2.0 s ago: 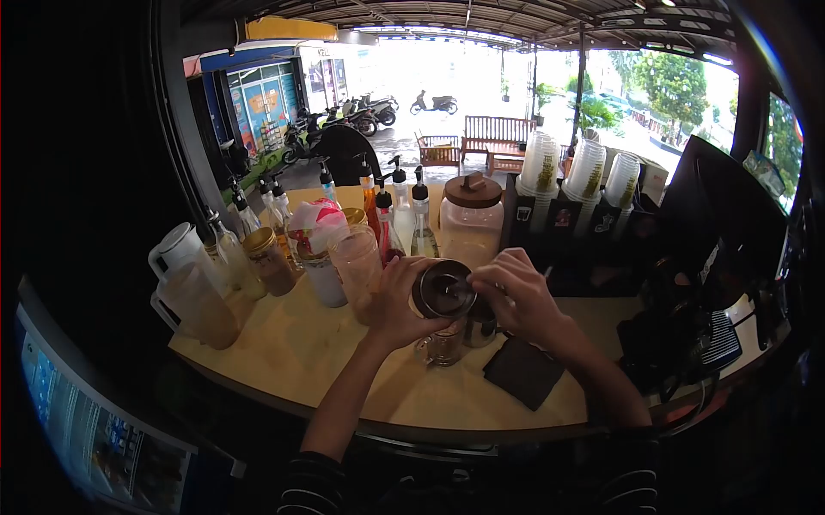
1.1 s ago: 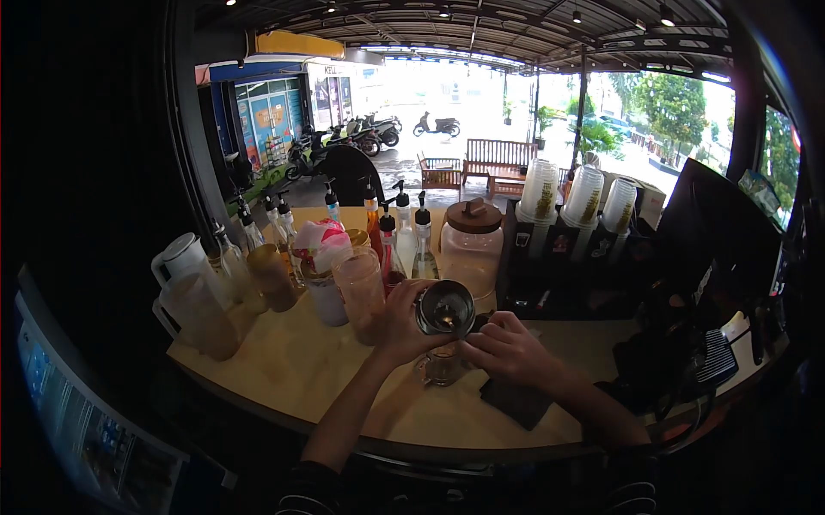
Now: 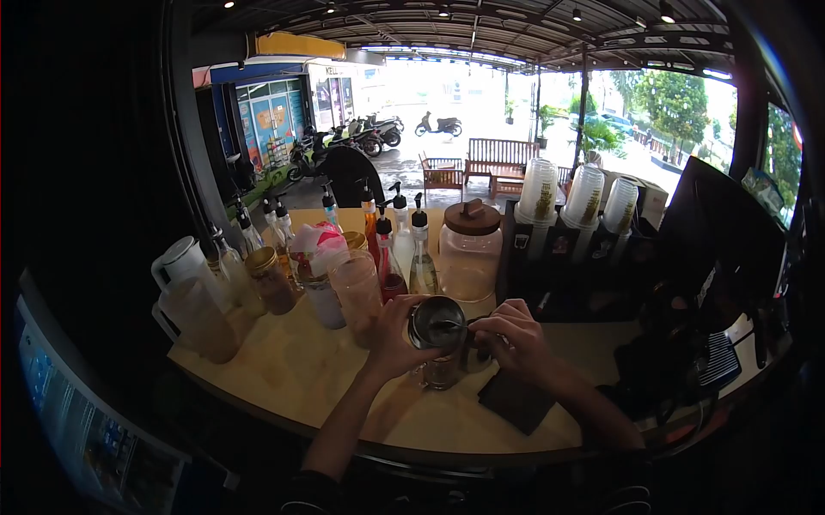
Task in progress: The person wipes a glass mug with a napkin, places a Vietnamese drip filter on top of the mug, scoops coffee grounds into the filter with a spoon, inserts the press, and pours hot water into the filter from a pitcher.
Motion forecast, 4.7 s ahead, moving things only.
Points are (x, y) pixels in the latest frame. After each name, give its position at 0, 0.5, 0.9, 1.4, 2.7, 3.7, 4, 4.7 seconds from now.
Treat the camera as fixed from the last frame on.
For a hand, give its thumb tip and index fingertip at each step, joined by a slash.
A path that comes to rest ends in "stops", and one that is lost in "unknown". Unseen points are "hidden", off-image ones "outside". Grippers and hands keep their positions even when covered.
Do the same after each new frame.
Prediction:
metal Vietnamese drip filter: (437, 324) (438, 334) (448, 338) (441, 337) stops
metal spoon: (462, 327) (463, 315) hidden hidden (406, 313) (402, 313) (403, 311) (393, 303)
small steel pitcher: (476, 355) (476, 355) (477, 349) (478, 343) (480, 289) (452, 286) (458, 285) (470, 284)
left hand: (445, 348)/(426, 299) (450, 357)/(428, 311) (448, 339)/(445, 317) (438, 331)/(434, 326) (400, 315)/(401, 309) (400, 314)/(400, 308) (401, 313)/(400, 306) (388, 306)/(385, 298)
right hand: (478, 341)/(473, 329) (469, 311)/(465, 307) (455, 327)/(452, 320) (497, 335)/(498, 325) (498, 269)/(509, 266) (456, 273)/(475, 264) (464, 274)/(478, 263) (475, 274)/(488, 264)

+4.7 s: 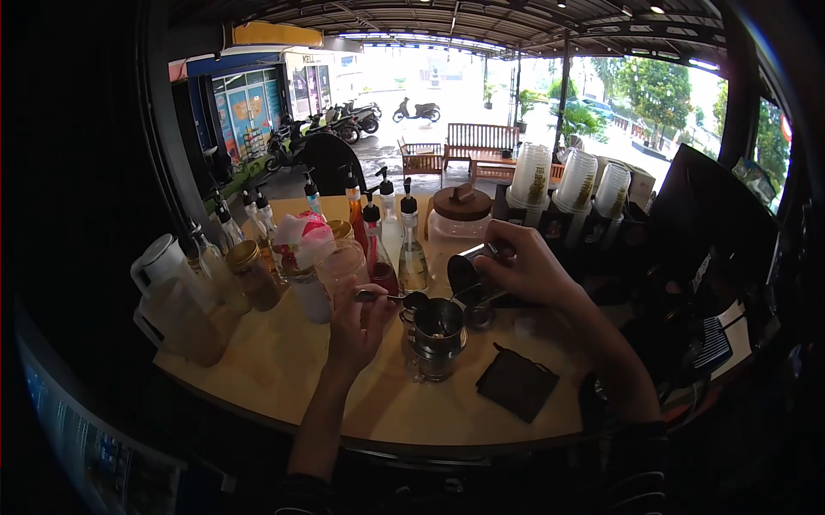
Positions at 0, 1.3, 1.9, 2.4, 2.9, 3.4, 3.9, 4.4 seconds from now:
metal spoon: (392, 297) (407, 312) (361, 339) (398, 380) (399, 373) stops
small steel pitcher: (474, 274) (502, 307) (478, 332) (476, 335) (474, 335) (482, 334) stops
tall clear jar of coffee grounds: (344, 277) (344, 277) (344, 277) (344, 277) (344, 277) (351, 287) (313, 360) (305, 374)
left hand: (384, 299)/(381, 291) (397, 314)/(398, 306) (342, 345)/(341, 339) (397, 381)/(395, 377) (402, 371)/(380, 346) (372, 302)/(324, 282) (327, 376)/(277, 341) (330, 396)/(273, 348)
right hand: (477, 263)/(490, 252) (522, 285)/(531, 292) (495, 325)/(498, 332) (493, 330)/(491, 335) (494, 330)/(494, 329) (518, 333)/(524, 321) (312, 390)/(310, 392) (300, 388)/(296, 372)

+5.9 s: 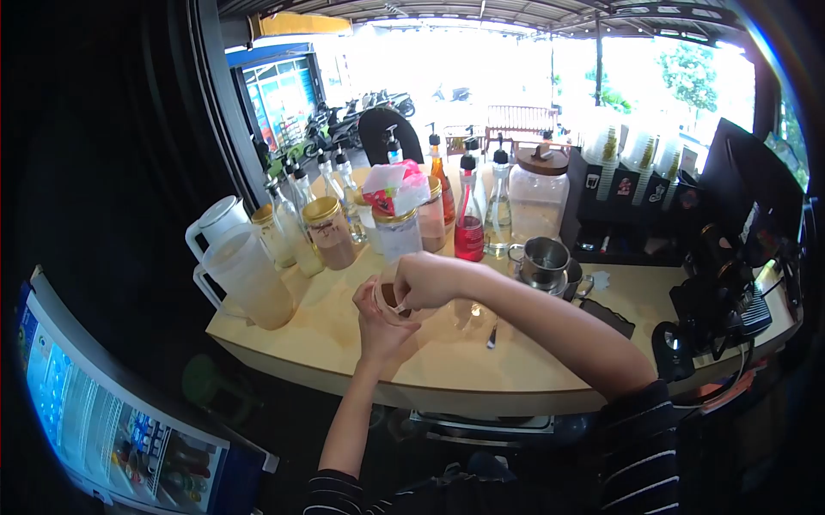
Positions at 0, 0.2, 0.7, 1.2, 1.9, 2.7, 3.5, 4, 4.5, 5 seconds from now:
small steel pitcher: (570, 279) (570, 279) (570, 279) (570, 279) (570, 279) (570, 279) (568, 277) (567, 275) (567, 281) (593, 223)
tall clear jar of coffee grounds: (396, 297) (414, 274) (444, 265) (441, 265) (440, 267) (440, 266) (435, 256) (447, 256) stops
white plastic scoop: hidden (419, 278) (499, 223) (577, 231) (570, 236) (577, 248) (453, 209) hidden hidden hidden
left hand: (425, 316)/(372, 280) (433, 305)/(382, 269) (476, 290)/(424, 257) (477, 287)/(432, 254) (480, 286)/(429, 256) (482, 286)/(434, 258) (474, 289)/(413, 262) (481, 302)/(429, 277) (556, 291)/(516, 228) (553, 293)/(512, 235)
right hand: (410, 306)/(408, 301) (443, 271)/(436, 275) (545, 227)/(526, 225) (609, 243)/(597, 237) (600, 251)/(589, 239) (606, 261)/(595, 251) (464, 211)/(463, 207) (583, 266)/(587, 258) (587, 277)/(587, 286) (616, 208)/(624, 209)

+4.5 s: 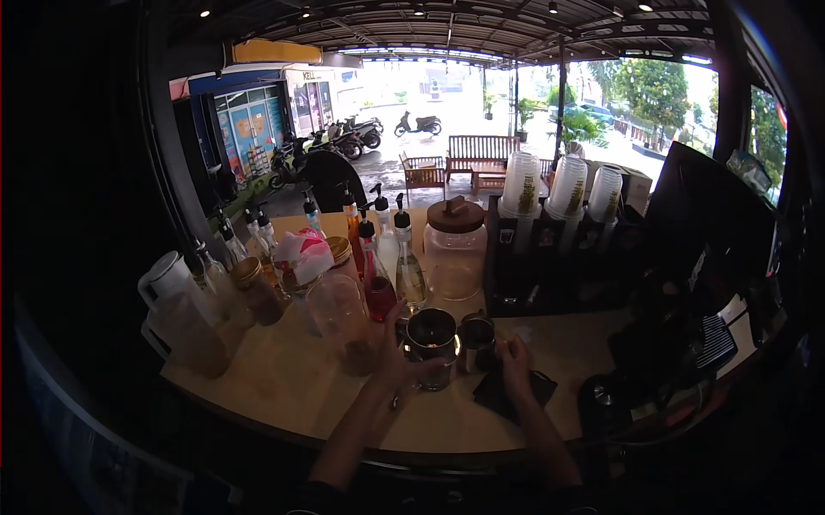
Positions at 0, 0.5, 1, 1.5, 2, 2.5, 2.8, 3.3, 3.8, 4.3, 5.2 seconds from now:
metal spoon: (397, 398) (397, 398) (397, 398) (397, 398) (397, 398) (397, 398) (397, 398) (397, 398) (397, 398) (398, 388) (430, 371)
small steel pitcher: (476, 342) (478, 299) (456, 296) (451, 298) (447, 296) (450, 295) (454, 291) (452, 283) (480, 288) (475, 344) (471, 346)
left hand: (444, 364)/(405, 300) (443, 365)/(404, 305) (443, 362)/(407, 306) (442, 365)/(408, 307) (442, 362)/(409, 307) (442, 362)/(409, 308) (443, 362)/(411, 308) (443, 362)/(409, 308) (401, 350)/(363, 312) (401, 384)/(394, 385) (430, 360)/(436, 374)
right hand: (495, 340)/(496, 348) (503, 282)/(515, 282) (465, 279)/(478, 271) (453, 285)/(469, 276) (448, 286)/(465, 276) (450, 281)/(466, 274) (454, 277)/(472, 269) (448, 265)/(462, 257) (490, 262)/(504, 265) (492, 327)/(502, 332) (447, 408)/(441, 389)

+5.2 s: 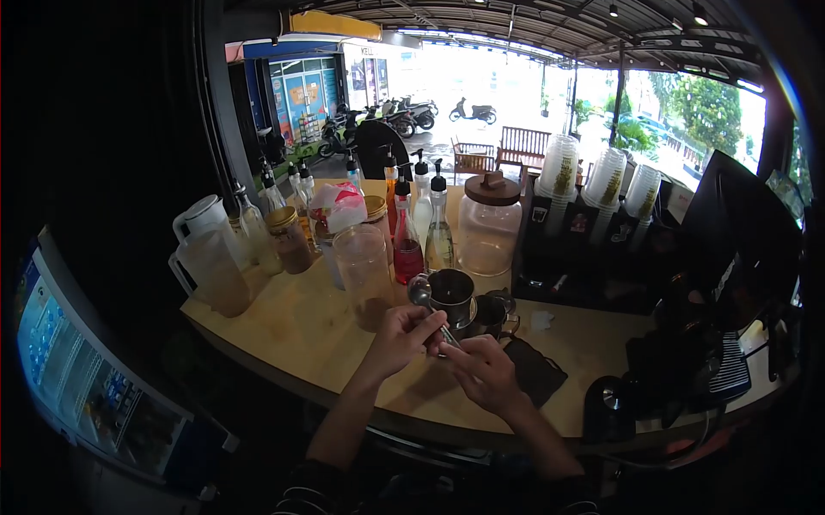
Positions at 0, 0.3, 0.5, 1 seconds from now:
metal spoon: (436, 318) (474, 273) (466, 265) (439, 274)
left hand: (440, 313)/(444, 330) (425, 317)/(431, 323) (433, 304)/(406, 262) (450, 326)/(429, 258)
right hand: (448, 367)/(445, 342) (497, 307)/(500, 288) (501, 285)/(499, 276) (456, 283)/(460, 281)

